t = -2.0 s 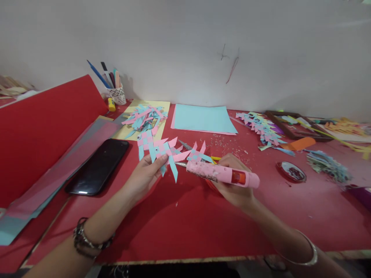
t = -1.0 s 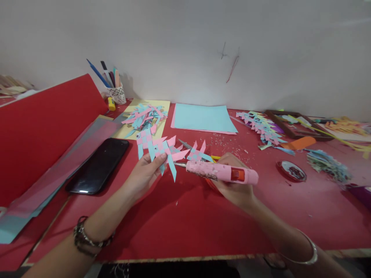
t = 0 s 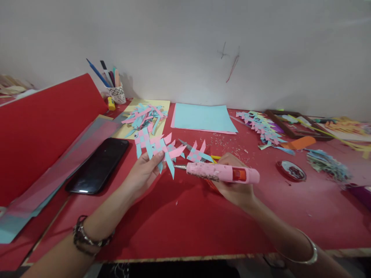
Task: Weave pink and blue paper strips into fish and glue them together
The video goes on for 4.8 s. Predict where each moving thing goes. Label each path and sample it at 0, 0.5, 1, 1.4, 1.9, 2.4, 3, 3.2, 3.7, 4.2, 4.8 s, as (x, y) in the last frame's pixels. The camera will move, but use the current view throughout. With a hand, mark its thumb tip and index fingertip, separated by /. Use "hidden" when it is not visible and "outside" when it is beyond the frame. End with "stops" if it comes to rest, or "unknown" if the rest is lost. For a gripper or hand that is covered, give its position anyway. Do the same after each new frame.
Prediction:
pink hot glue gun: (222, 173) (222, 172) (221, 173) (221, 173) (222, 173) (222, 174) (221, 174) (221, 174) (221, 175) (241, 140) (238, 142)
joined pair of woven paper fish: (153, 144) (155, 145) (153, 144) (153, 144) (154, 145) (153, 144) (154, 145) (153, 144) (146, 141) (140, 138) (143, 140)
left hand: (169, 151)/(162, 158) (170, 151)/(162, 157) (167, 151)/(161, 157) (168, 150)/(160, 157) (167, 153)/(162, 157) (166, 153)/(160, 157) (168, 154)/(162, 161) (169, 151)/(162, 159) (165, 145)/(156, 154) (159, 141)/(151, 151) (160, 146)/(154, 152)
right hand: (214, 170)/(222, 178) (215, 170)/(221, 177) (214, 171)/(221, 178) (213, 170)/(220, 178) (214, 171)/(220, 178) (214, 171)/(220, 177) (213, 171)/(220, 177) (213, 172)/(220, 177) (213, 172)/(220, 179) (241, 148)/(244, 147) (223, 150)/(224, 152)

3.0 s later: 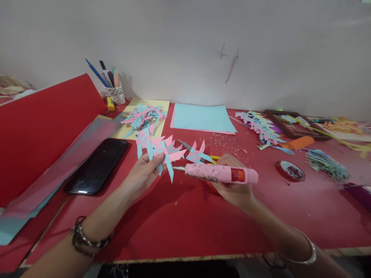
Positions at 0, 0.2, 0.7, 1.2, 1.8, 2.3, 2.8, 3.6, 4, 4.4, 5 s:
pink hot glue gun: (220, 174) (221, 174) (221, 175) (240, 140) (237, 142) (242, 150) stops
joined pair of woven paper fish: (153, 145) (153, 144) (145, 141) (140, 139) (142, 140) (144, 142) (149, 144) (159, 148) stops
single woven pink and blue paper fish: (195, 155) (195, 155) (195, 155) (195, 155) (195, 155) (201, 148) (210, 159) (196, 179) stops
left hand: (168, 154)/(161, 161) (168, 152)/(162, 160) (164, 145)/(155, 154) (159, 141)/(151, 151) (160, 146)/(153, 152) (163, 150)/(153, 159) (166, 153)/(159, 162) (176, 162)/(172, 167) (177, 162)/(172, 167) (178, 163)/(173, 167) (181, 166)/(175, 169)
right hand: (213, 171)/(220, 177) (213, 172)/(220, 177) (213, 172)/(220, 179) (240, 148)/(243, 147) (223, 150)/(223, 152) (200, 152)/(204, 155) (204, 161)/(205, 171) (193, 185)/(190, 194) (193, 184)/(194, 198) (193, 184)/(189, 193) (192, 178)/(187, 185)

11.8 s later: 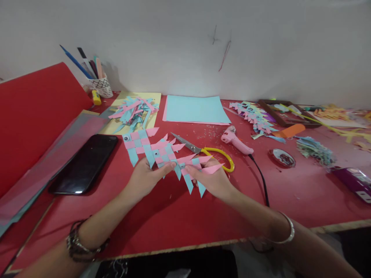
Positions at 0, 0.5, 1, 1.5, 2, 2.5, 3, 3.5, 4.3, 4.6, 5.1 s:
joined pair of woven paper fish: (151, 148) (155, 149) (161, 154) (161, 153) (159, 151) (159, 152) (158, 150) (160, 152) (161, 151) (160, 151) (166, 146)
single woven pink and blue paper fish: (191, 169) (188, 176) (189, 182) (189, 183) (187, 179) (189, 181) (188, 179) (187, 182) (187, 182) (187, 181) (188, 178)
left hand: (177, 163)/(173, 165) (175, 166)/(169, 170) (179, 173)/(172, 178) (179, 172)/(175, 175) (178, 170)/(173, 173) (177, 171)/(170, 175) (175, 169)/(166, 175) (178, 172)/(169, 177) (178, 171)/(169, 177) (178, 170)/(169, 175) (178, 169)/(177, 171)
right hand: (185, 168)/(184, 174) (200, 159)/(199, 152) (187, 177)/(188, 179) (188, 176)/(187, 174) (188, 176)/(185, 170) (208, 151)/(213, 152) (204, 153)/(204, 154) (183, 180)/(184, 179) (181, 180)/(184, 184) (180, 181)/(182, 177) (181, 178)/(187, 181)

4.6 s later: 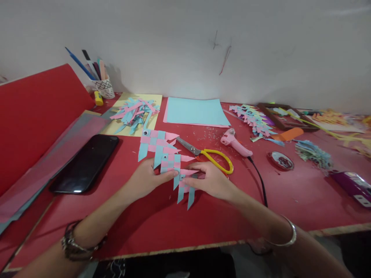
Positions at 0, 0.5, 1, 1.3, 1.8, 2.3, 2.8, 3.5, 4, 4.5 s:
joined pair of woven paper fish: (161, 151) (167, 147) (167, 146) (167, 147) (168, 146) (156, 136) (152, 134) (163, 142) (179, 152) (181, 148)
single woven pink and blue paper fish: (187, 181) (188, 178) (188, 179) (189, 180) (189, 180) (182, 169) (175, 163) (182, 175) (188, 189) (191, 184)
left hand: (179, 171)/(169, 175) (179, 170)/(177, 172) (179, 173)/(176, 179) (179, 172)/(175, 180) (179, 171)/(176, 178) (168, 161)/(168, 164) (161, 156)/(157, 161) (171, 166)/(171, 167) (173, 181)/(173, 179) (67, 169)/(64, 160)
right hand: (180, 181)/(182, 178) (181, 179)/(187, 182) (182, 178)/(193, 182) (183, 177)/(193, 182) (184, 175)/(185, 179) (199, 155)/(203, 164) (203, 151)/(206, 159) (190, 168)/(188, 164) (184, 175)/(181, 176) (185, 173)/(182, 171)

